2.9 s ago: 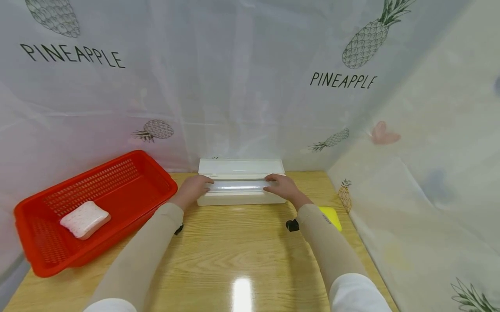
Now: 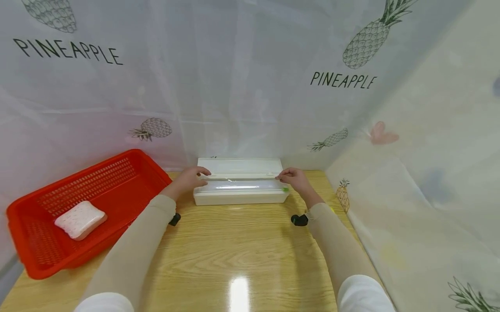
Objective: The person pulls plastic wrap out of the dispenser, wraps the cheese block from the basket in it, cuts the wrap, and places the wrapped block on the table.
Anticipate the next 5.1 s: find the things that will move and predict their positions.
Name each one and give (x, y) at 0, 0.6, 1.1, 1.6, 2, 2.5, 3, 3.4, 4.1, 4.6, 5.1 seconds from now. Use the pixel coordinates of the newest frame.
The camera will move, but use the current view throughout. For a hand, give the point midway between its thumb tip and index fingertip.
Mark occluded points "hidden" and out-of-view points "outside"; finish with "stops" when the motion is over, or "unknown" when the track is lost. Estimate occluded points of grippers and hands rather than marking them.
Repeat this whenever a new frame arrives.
clear plastic wrap: (241, 183) (245, 183) (243, 183) (243, 183) (243, 179) (245, 170) (249, 155) (251, 147) (257, 153) (256, 170) (253, 200)
left hand: (208, 180) (226, 184) (211, 187) (209, 180) (209, 177) (208, 164) (207, 136) (207, 118) (207, 136) (198, 161) (194, 221)
right hand: (282, 177) (282, 182) (282, 181) (283, 178) (283, 172) (289, 155) (300, 128) (309, 112) (321, 132) (328, 162) (336, 201)

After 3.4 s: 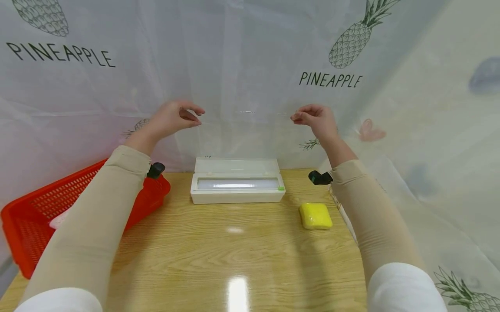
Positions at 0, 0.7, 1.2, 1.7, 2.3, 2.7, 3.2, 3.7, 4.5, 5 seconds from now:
clear plastic wrap: (243, 146) (247, 151) (245, 167) (243, 195) (240, 223) (240, 231) (240, 232) (239, 237) stops
left hand: (199, 118) (199, 135) (190, 159) (186, 217) (194, 265) (197, 281) (199, 286) (193, 289) (144, 208) (106, 192)
right hand: (298, 111) (308, 130) (316, 158) (323, 196) (305, 243) (296, 256) (292, 265) (289, 273) (245, 221) (224, 233)

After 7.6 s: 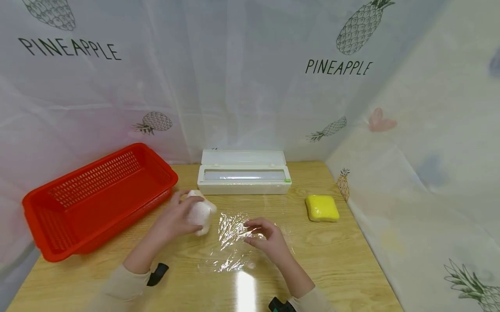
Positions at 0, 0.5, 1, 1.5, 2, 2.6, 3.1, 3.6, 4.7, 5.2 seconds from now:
white cheese block: (198, 212) (229, 236) (243, 236) stops
left hand: (201, 217) (233, 238) (236, 241) (235, 243) (236, 244) (224, 257) (202, 279) (200, 279) (199, 274) (199, 262)
right hand: (246, 235) (242, 248) (260, 243) (259, 243) (259, 244) (271, 248) (289, 262) (293, 276) (295, 265) (295, 252)

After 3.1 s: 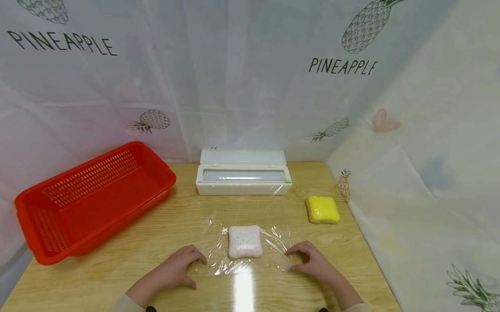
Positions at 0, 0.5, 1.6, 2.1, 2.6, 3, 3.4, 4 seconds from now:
left hand: (201, 282) (198, 282) (198, 277) (198, 265) (198, 253) (202, 246) stops
right hand: (290, 265) (293, 279) (295, 268) (295, 254) (295, 247) (291, 243) stops

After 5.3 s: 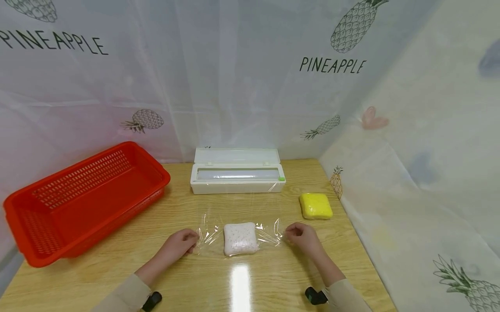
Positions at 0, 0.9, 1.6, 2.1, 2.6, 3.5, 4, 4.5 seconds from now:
clear plastic wrap: (240, 224) (239, 224) (239, 223) (239, 220) (239, 215) (238, 211) stops
white cheese block: (241, 238) (240, 238) (239, 238) (239, 233) (240, 226) (238, 215) (238, 212) (238, 210)
left hand: (197, 242) (235, 261) (235, 259) (233, 244) (232, 232) (233, 213) (232, 205) (232, 206)
right hand: (288, 238) (249, 259) (246, 255) (247, 244) (247, 234) (243, 213) (240, 209) (241, 208)

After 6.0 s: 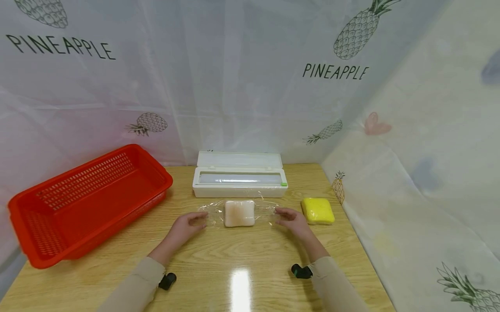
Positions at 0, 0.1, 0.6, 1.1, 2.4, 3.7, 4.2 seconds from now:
left hand: (206, 223) (207, 221) (206, 217) (202, 213) (205, 218) (262, 191) (283, 184)
right hand: (277, 218) (277, 217) (277, 216) (276, 214) (278, 215) (287, 187) (285, 185)

